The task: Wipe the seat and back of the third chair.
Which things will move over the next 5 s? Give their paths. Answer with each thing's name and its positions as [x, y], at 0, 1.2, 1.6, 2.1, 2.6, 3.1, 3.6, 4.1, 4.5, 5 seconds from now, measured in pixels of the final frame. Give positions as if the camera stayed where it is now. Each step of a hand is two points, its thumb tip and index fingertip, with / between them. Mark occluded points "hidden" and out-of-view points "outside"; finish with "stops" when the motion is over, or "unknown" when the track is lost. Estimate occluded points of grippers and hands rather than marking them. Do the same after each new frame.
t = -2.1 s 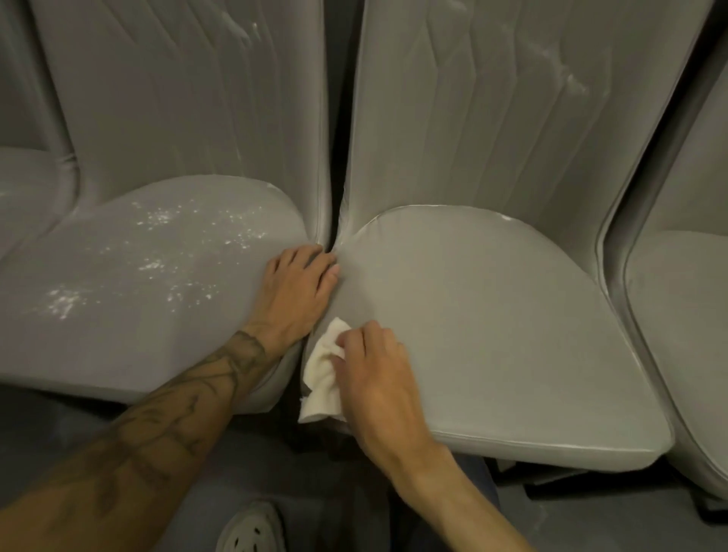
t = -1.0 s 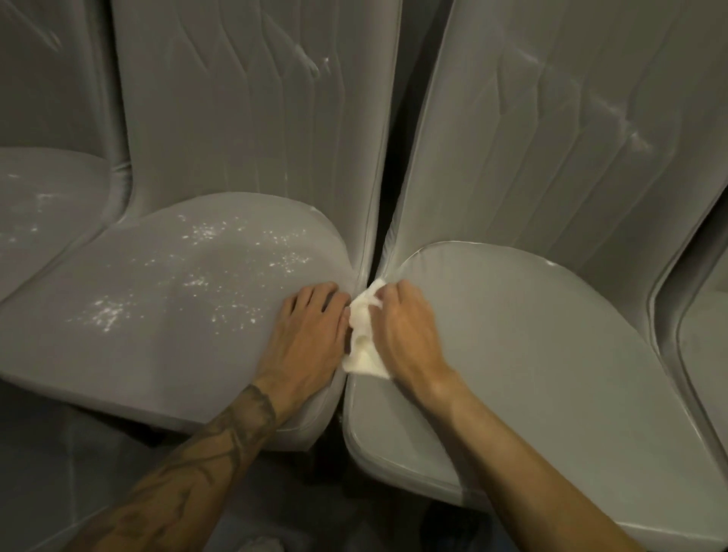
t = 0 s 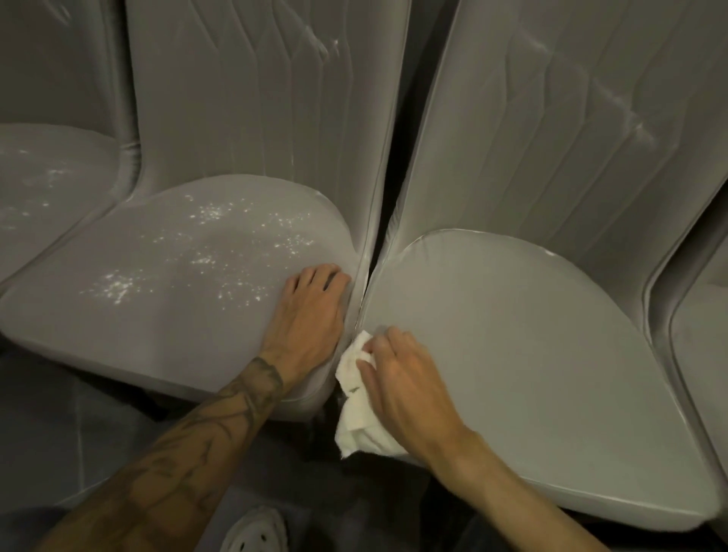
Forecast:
white cleaning cloth: [358, 398] [431, 448] [426, 464] [507, 468] [581, 456] [641, 469] [662, 486] [661, 471] [637, 421] [599, 363]
left hand: [333, 304]/[341, 288] [358, 307]/[352, 300] [362, 310]/[354, 302] stops
right hand: [363, 356]/[369, 354] [439, 441]/[444, 438] [435, 446]/[442, 442] [514, 456]/[515, 455] [588, 459]/[591, 466] [658, 474]/[656, 480] [688, 472]/[688, 480] [690, 435]/[691, 451] [662, 374]/[665, 388] [630, 337]/[631, 338]

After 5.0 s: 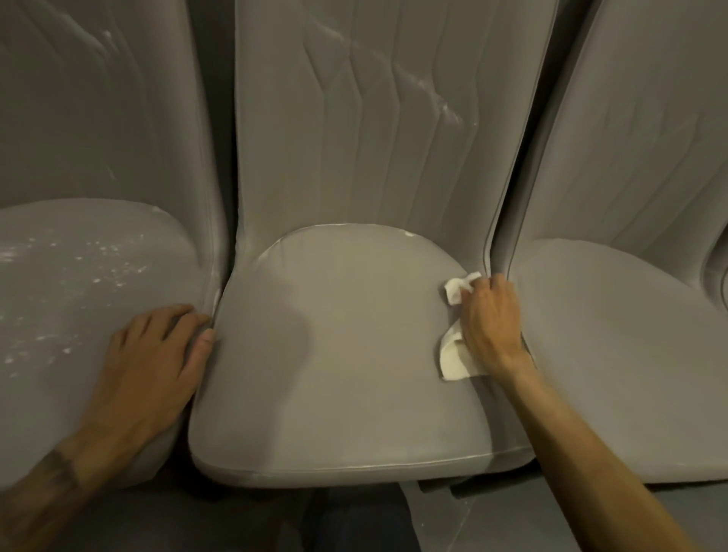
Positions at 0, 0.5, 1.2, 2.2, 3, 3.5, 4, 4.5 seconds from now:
white cleaning cloth: [457, 330] [424, 284] [390, 259] [376, 260] [327, 264] [330, 263] [298, 278] [308, 284]
left hand: [206, 336]/[203, 326] [225, 289]/[214, 294] [225, 291]/[219, 294] [225, 292]/[217, 295] [224, 290]/[217, 295] [223, 290]/[217, 294] [219, 289]/[216, 292] [217, 291]/[215, 293]
right hand: [475, 301]/[479, 300] [444, 265]/[443, 260] [384, 228]/[382, 233] [369, 230]/[366, 234] [310, 233]/[308, 235] [313, 230]/[309, 232] [290, 238]/[282, 242] [296, 247]/[291, 253]

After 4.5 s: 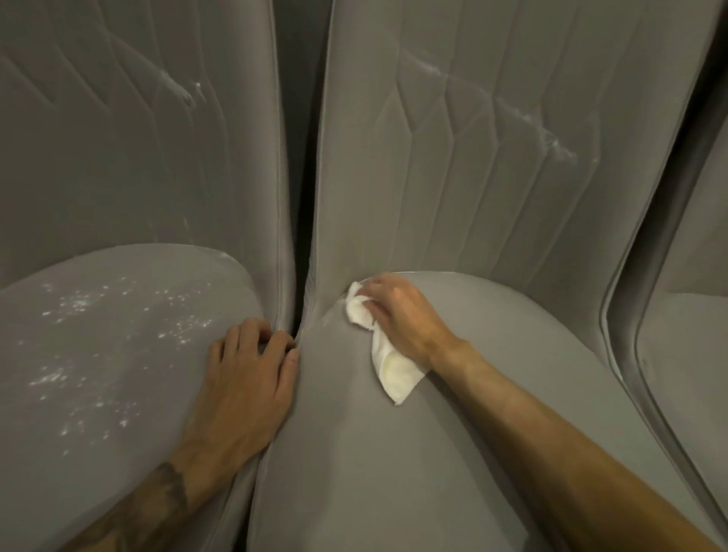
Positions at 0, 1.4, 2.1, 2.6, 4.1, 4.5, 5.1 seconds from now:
white cleaning cloth: [383, 344] [377, 338] [342, 416] [324, 374] [484, 211] [614, 44] [593, 68]
left hand: [286, 353]/[282, 353] [293, 353]/[286, 353] [284, 355]/[285, 355] [275, 350]/[284, 351] [360, 175]/[338, 121] [371, 120]/[344, 72] [372, 119]/[344, 73]
right hand: [371, 301]/[364, 307] [368, 296]/[361, 303] [324, 348]/[317, 351] [318, 311]/[309, 312] [500, 182]/[498, 170] outside [609, 16]/outside

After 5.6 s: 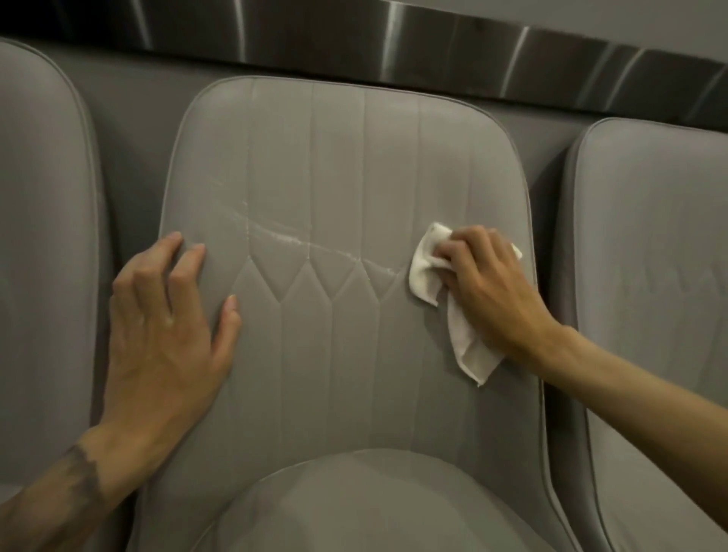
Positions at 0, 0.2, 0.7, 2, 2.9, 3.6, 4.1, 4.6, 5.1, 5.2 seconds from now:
white cleaning cloth: [450, 299] [456, 189] [451, 236] [427, 382] [405, 315] [380, 208] [363, 252] [351, 307] [342, 367] [336, 419]
right hand: [442, 267]/[446, 246] [461, 137]/[472, 126] [448, 188]/[460, 176] [419, 355]/[411, 339] [395, 274]/[396, 258] [397, 162]/[404, 154] [369, 204]/[381, 196] [357, 268]/[363, 251] [343, 335]/[343, 322] [335, 400]/[329, 391]

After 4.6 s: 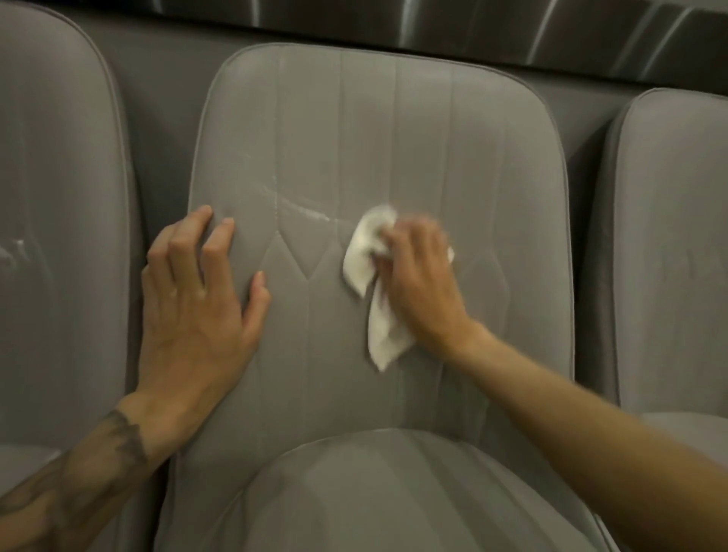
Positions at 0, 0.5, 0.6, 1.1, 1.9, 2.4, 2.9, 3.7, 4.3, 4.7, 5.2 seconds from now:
white cleaning cloth: [377, 287] [366, 346] [359, 398] [366, 383] [338, 143] [322, 169] [317, 271] [336, 279] [292, 143] [285, 116] [239, 119]
left hand: [251, 272]/[215, 224] [249, 272]/[214, 223] [250, 273]/[215, 224] [249, 273]/[214, 223] [250, 273]/[217, 224] [250, 273]/[218, 223] [250, 274]/[217, 225] [248, 274]/[216, 224] [248, 273]/[217, 222] [184, 276]/[164, 219] [164, 273]/[170, 232]
right hand: [384, 247]/[390, 229] [367, 314]/[368, 302] [359, 379]/[352, 371] [362, 355]/[356, 342] [360, 77]/[373, 80] [334, 104]/[348, 103] [328, 229]/[333, 219] [347, 236]/[351, 227] [302, 76]/[318, 72] [286, 44]/[305, 40] [240, 43]/[256, 37]

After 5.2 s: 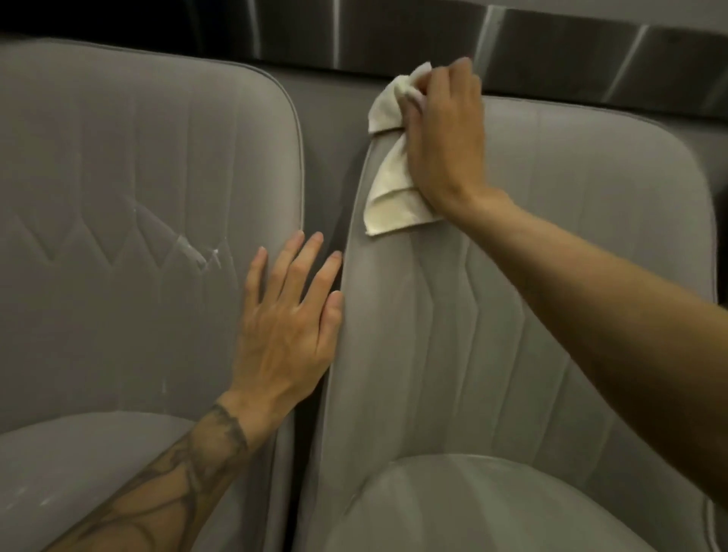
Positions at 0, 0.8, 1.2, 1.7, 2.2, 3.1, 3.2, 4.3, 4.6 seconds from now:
white cleaning cloth: [394, 157] [368, 288] [340, 431] [345, 467] [339, 469] [349, 368] [345, 438] [390, 486] outside
left hand: [331, 288]/[329, 251] [307, 298]/[307, 251] [296, 306]/[307, 258] [303, 302]/[310, 262] [311, 298]/[312, 263] [314, 298]/[313, 268] [314, 298]/[312, 269] [279, 505]/[281, 448] outside/[271, 502]
right hand: [412, 97]/[422, 90] [363, 242]/[374, 232] [329, 380]/[338, 363] [335, 441]/[339, 423] [327, 437]/[334, 417] [359, 325]/[363, 315] [347, 409]/[349, 400] [402, 467]/[406, 468] [354, 520]/[357, 519]

